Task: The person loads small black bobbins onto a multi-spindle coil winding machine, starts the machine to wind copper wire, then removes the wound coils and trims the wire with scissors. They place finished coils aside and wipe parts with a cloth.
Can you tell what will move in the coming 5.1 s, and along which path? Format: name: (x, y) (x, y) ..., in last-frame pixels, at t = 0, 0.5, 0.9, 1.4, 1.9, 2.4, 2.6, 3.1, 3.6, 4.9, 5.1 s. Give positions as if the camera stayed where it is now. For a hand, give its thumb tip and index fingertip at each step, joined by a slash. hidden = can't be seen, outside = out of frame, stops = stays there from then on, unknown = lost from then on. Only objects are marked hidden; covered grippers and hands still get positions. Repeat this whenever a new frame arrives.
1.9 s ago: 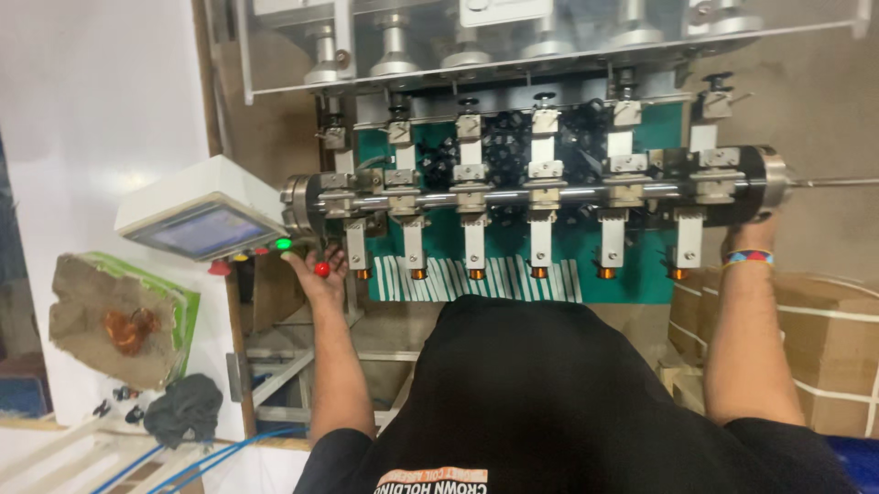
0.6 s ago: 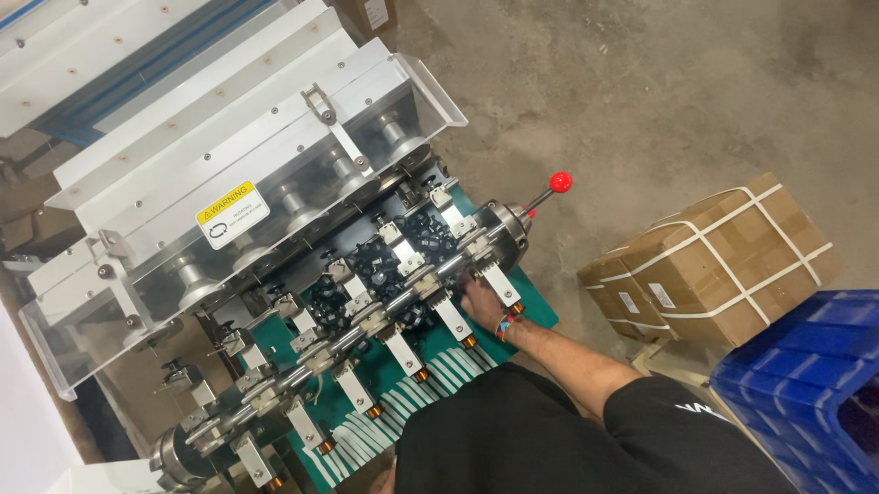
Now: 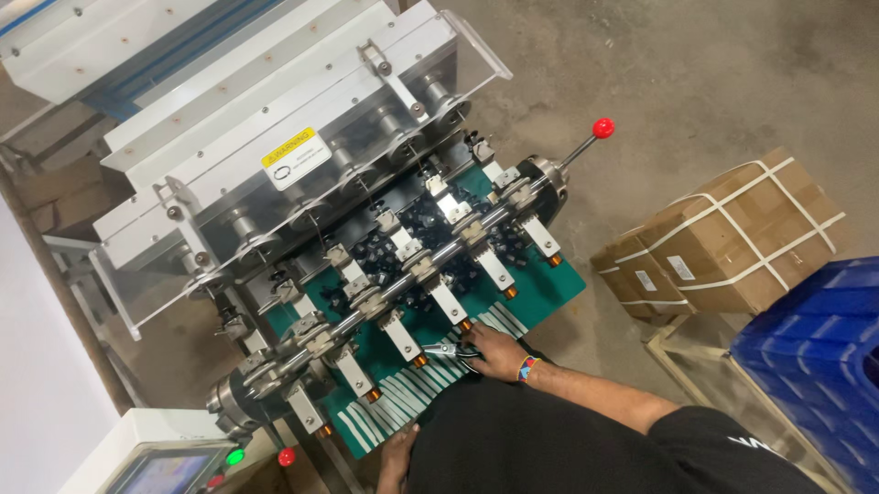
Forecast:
black-handled scissors: (455, 353) (450, 359) (455, 368) (445, 374) (449, 373) (446, 376) (447, 375) (504, 352) (568, 180) (574, 225) (514, 199)
left hand: (419, 414)/(418, 438) (412, 414)/(419, 419) (411, 439)/(414, 446) (408, 442)/(415, 448) (404, 436)/(410, 451) (393, 446)/(396, 458) (392, 444)/(397, 454) (428, 430)/(428, 433) (458, 246)/(458, 244) (492, 176)/(484, 180) (426, 201)/(420, 214)
right hand: (473, 363)/(465, 342) (467, 369)/(461, 348) (467, 379)/(457, 355) (461, 384)/(451, 361) (463, 381)/(456, 360) (457, 385)/(451, 364) (459, 384)/(452, 365) (520, 358)/(506, 338) (596, 194)/(569, 157) (599, 226)/(563, 211) (543, 210)/(512, 181)

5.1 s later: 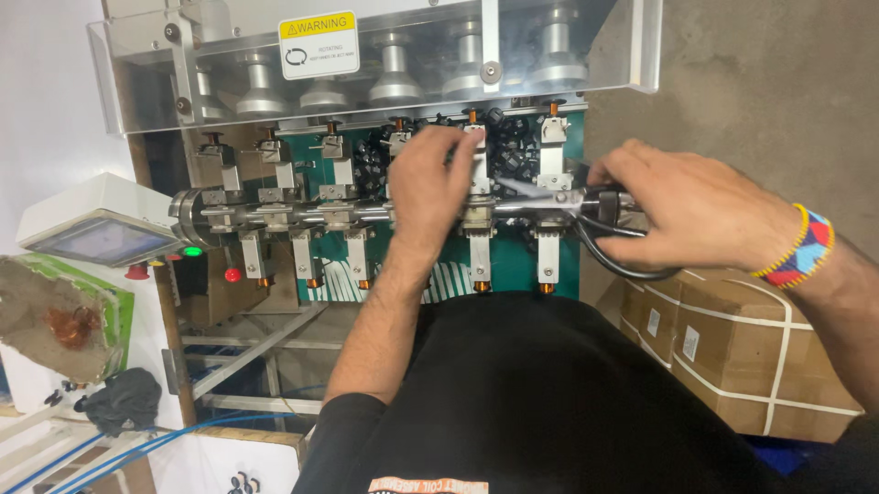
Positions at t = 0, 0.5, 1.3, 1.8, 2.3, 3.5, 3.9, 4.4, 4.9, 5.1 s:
black-handled scissors: (582, 209) (531, 227) (468, 191) (473, 261) (414, 198) (335, 205) (346, 256) (316, 204) (296, 222) (339, 273)
left hand: (490, 142)/(477, 149) (465, 142)/(456, 141) (406, 160)/(394, 164) (433, 166)/(427, 158) (347, 159)/(338, 165) (300, 169)/(294, 173) (313, 166)/(307, 165) (239, 158)/(241, 162) (239, 158)/(232, 162) (252, 172)/(245, 176)
right hand: (600, 245)/(598, 184) (554, 254)/(541, 207) (482, 225)/(481, 172) (490, 283)/(469, 238) (429, 235)/(424, 179) (353, 230)/(349, 184) (357, 278)/(352, 236) (330, 244)/(335, 191) (312, 243)/(306, 207) (353, 293)/(345, 255)

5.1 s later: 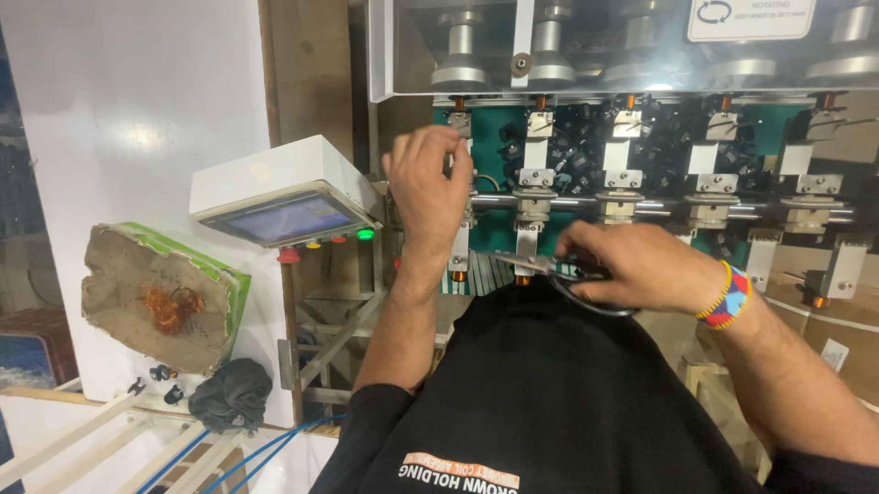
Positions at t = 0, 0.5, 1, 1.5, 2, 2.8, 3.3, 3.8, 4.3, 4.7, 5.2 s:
black-handled scissors: (555, 269) (675, 291) hidden hidden hidden hidden hidden hidden hidden hidden hidden
copper coil on black bobbin: (819, 302) (819, 302) (819, 302) (819, 302) (819, 302) (785, 310) (685, 382) (605, 376) (656, 337) (642, 342) (643, 346)
left hand: (463, 145)/(456, 148) (485, 138)/(478, 138) (690, 236)/(691, 219) (774, 256)/(800, 237) (714, 283)/(701, 277) (686, 310)/(679, 292) (613, 341)/(627, 313) (568, 338)/(579, 316) (604, 305)/(604, 277) (585, 317)/(578, 289) (590, 316)/(579, 285)
right hand: (578, 293)/(563, 249) (657, 297)/(670, 277) (704, 205)/(731, 174) (676, 323)/(673, 308) (707, 293)/(705, 277) (717, 268)/(697, 285) (633, 302)/(634, 341) (599, 331)/(597, 329) (595, 325)/(583, 332) (640, 255)/(640, 243) (626, 299)/(625, 293)

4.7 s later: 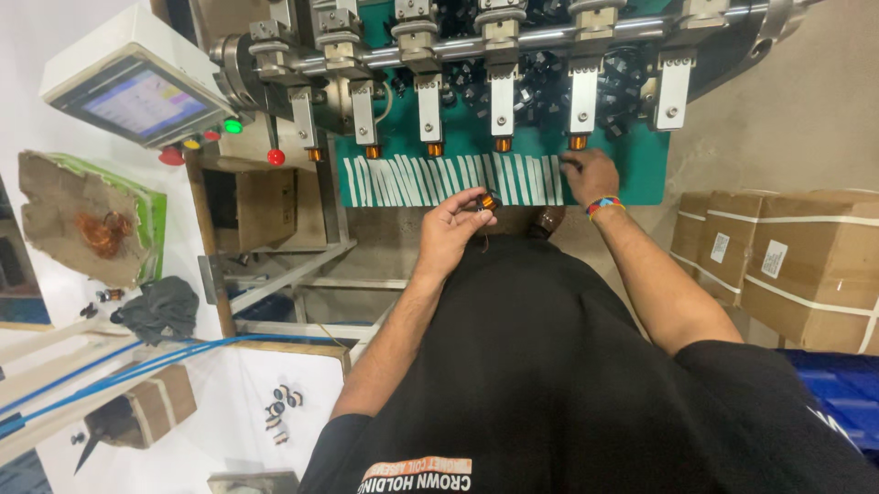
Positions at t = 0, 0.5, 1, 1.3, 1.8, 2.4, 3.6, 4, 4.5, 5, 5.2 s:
copper coil on black bobbin: (488, 202) (480, 199) (480, 194) (448, 195) (434, 207) (462, 208) hidden hidden (590, 161) stops
copper coil on black bobbin: (578, 141) (578, 141) (578, 141) (578, 141) (578, 141) (578, 141) (578, 141) (564, 157) (447, 220) (453, 205) (469, 209)
white tape strip: (558, 178) (545, 185) (495, 226) (472, 211) (448, 207) (472, 210) hidden hidden hidden hidden hidden
left hand: (485, 215)/(482, 190) (487, 212)/(476, 182) (490, 211)/(498, 182) (462, 205)/(470, 181) (444, 220)/(456, 186) (478, 222)/(485, 187) (526, 179)/(520, 178) (525, 198)/(521, 186) (468, 231)/(485, 206) (479, 217)/(492, 189) (488, 219)/(495, 193)
right hand: (558, 158)/(558, 147) (532, 197)/(531, 192) (505, 202)/(508, 177) (491, 232)/(492, 231) (477, 202)/(483, 186) (478, 214)/(481, 201) (581, 166)/(574, 156) (581, 151)/(561, 172) (498, 205)/(492, 231) (501, 228)/(497, 234) (508, 212)/(511, 214)

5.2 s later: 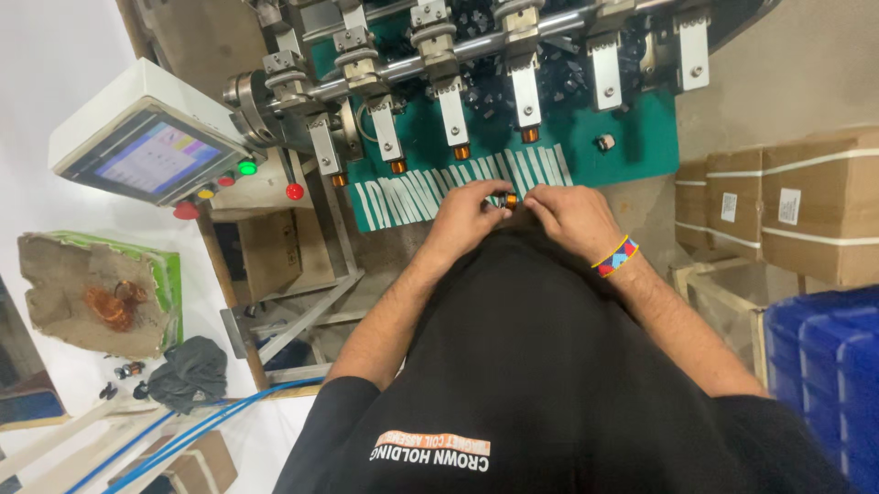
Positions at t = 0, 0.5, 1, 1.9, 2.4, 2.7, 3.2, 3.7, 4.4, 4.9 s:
copper coil on black bobbin: (508, 200) (514, 175) (499, 192) (466, 192) (460, 212) (478, 209) (518, 197) (604, 159) (598, 146) (598, 146)
copper coil on black bobbin: (530, 134) (530, 134) (530, 134) (530, 134) (530, 134) (530, 134) (530, 134) (524, 137) (518, 140) (497, 212)
white tape strip: (563, 165) (563, 165) (552, 173) (484, 205) (463, 215) (481, 209) (523, 198) hidden hidden hidden
left hand: (508, 215)/(509, 189) (510, 194)/(498, 170) (499, 207)/(482, 185) (473, 203)/(475, 178) (455, 208)/(475, 198) (478, 226)/(481, 181) (523, 209)/(509, 175) (520, 102)/(512, 93) (514, 159)/(518, 164) (495, 231)/(500, 199)
right hand: (530, 203)/(532, 205) (542, 196)/(546, 184) (543, 161)/(544, 158) (511, 221)/(510, 220) (484, 205)/(482, 190) (498, 206)/(498, 194) (532, 217)/(526, 190) (595, 160)/(597, 147) (527, 140)/(511, 145) (515, 187)/(520, 224)

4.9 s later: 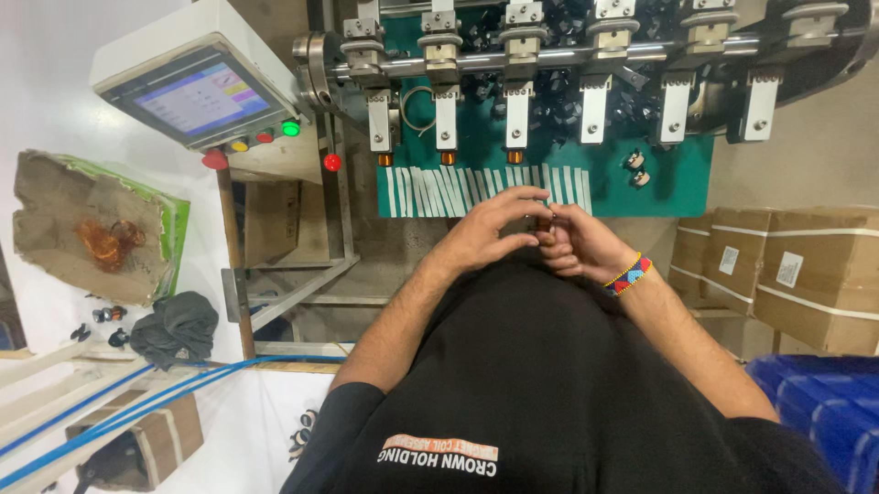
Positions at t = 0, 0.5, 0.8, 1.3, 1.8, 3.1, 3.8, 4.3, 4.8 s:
copper coil on black bobbin: (544, 222) (527, 218) (541, 188) (540, 190) (537, 193) (528, 205) (573, 209) (598, 196) (622, 183)
white tape strip: (586, 191) (586, 191) (586, 191) (586, 191) (570, 235) (528, 209) (570, 211) hidden hidden
left hand: (535, 240)/(547, 210) (518, 229)/(529, 204) (536, 203)/(537, 175) (535, 205)/(524, 179) (537, 207)/(526, 179) (511, 203)/(530, 193) (559, 210)/(553, 179) (484, 137)/(481, 130) (502, 184)/(501, 188)
right hand: (555, 202)/(553, 239) (545, 222)/(541, 231) (546, 223)/(547, 233) (571, 198)/(576, 180) (568, 217)/(568, 208) (549, 200)/(549, 193) (575, 221)/(576, 201) (593, 193)/(595, 175) (512, 153)/(497, 160)

